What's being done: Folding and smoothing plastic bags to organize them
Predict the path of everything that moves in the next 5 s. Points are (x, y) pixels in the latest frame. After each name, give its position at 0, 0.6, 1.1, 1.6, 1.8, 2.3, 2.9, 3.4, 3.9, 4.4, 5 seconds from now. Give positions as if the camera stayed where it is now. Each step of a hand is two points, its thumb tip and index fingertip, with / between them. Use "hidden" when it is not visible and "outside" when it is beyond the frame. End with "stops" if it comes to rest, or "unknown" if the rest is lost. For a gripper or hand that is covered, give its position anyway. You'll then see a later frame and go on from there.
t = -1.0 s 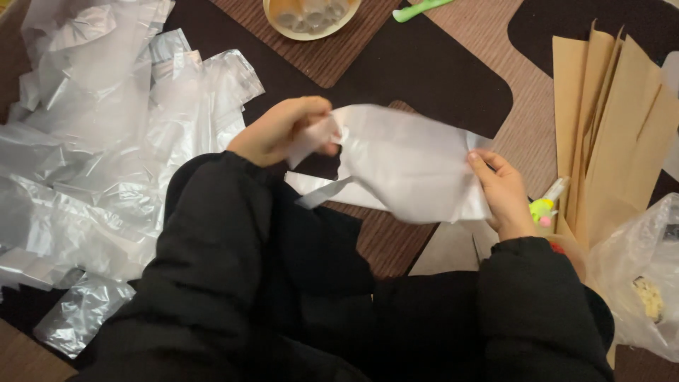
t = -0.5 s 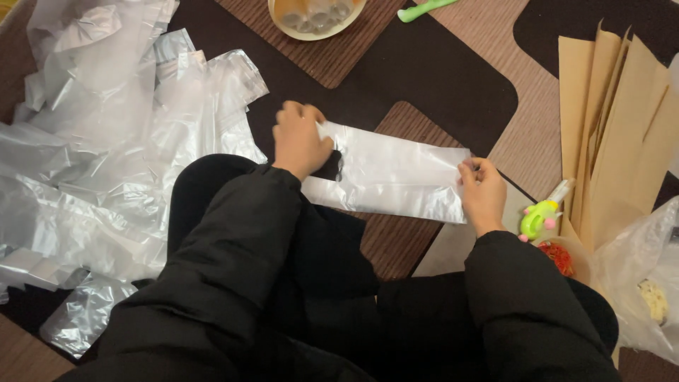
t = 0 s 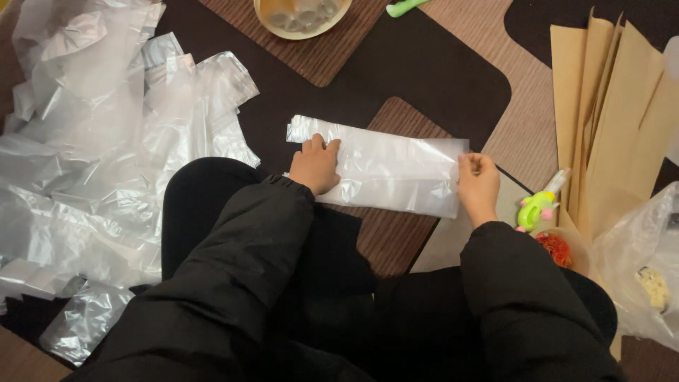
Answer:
translucent white plastic bag: (384, 170) (383, 167) (388, 166) (391, 165) (393, 166) (407, 164) (407, 164) (407, 164) (407, 164) hidden hidden
translucent white plastic bag: (176, 125) (176, 125) (176, 125) (176, 125) (176, 125) (176, 114) (234, 106) (406, 184) (405, 179) (402, 176) (388, 164)
left hand: (335, 176)/(335, 143) (331, 178)/(327, 156) (330, 179)/(332, 152) (331, 181)/(332, 152) (333, 182)/(332, 155) (188, 118)/(168, 117) (257, 127)/(248, 122) (378, 191)/(382, 175) (380, 165)/(385, 148) (358, 155)/(355, 150) (280, 87)/(265, 98)
right hand: (462, 158)/(463, 160) (457, 161)/(462, 165) (458, 169)/(466, 168) (456, 173)/(462, 172) (451, 173)/(455, 173) (525, 153)/(529, 145) (484, 171)/(485, 161) (490, 146)/(437, 150) (466, 153)/(439, 159) (464, 160)/(463, 159) (454, 164)/(455, 165)

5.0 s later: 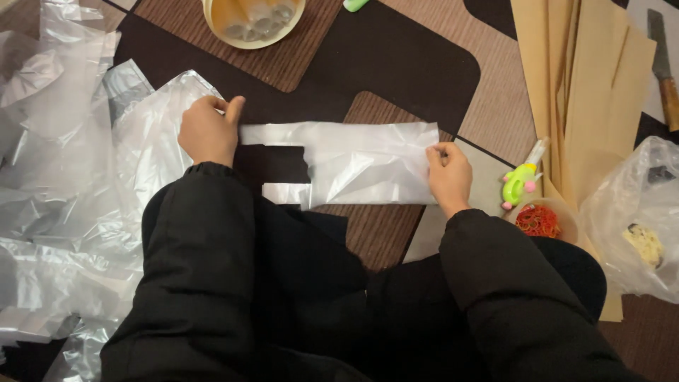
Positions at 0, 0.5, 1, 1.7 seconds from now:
left hand: (243, 101)/(231, 113) (318, 194)/(303, 167) (292, 190)/(292, 178) (344, 188)/(351, 169)
right hand: (428, 151)/(430, 151) (426, 158)/(430, 154) (435, 164)/(430, 158) (423, 175)/(430, 156)

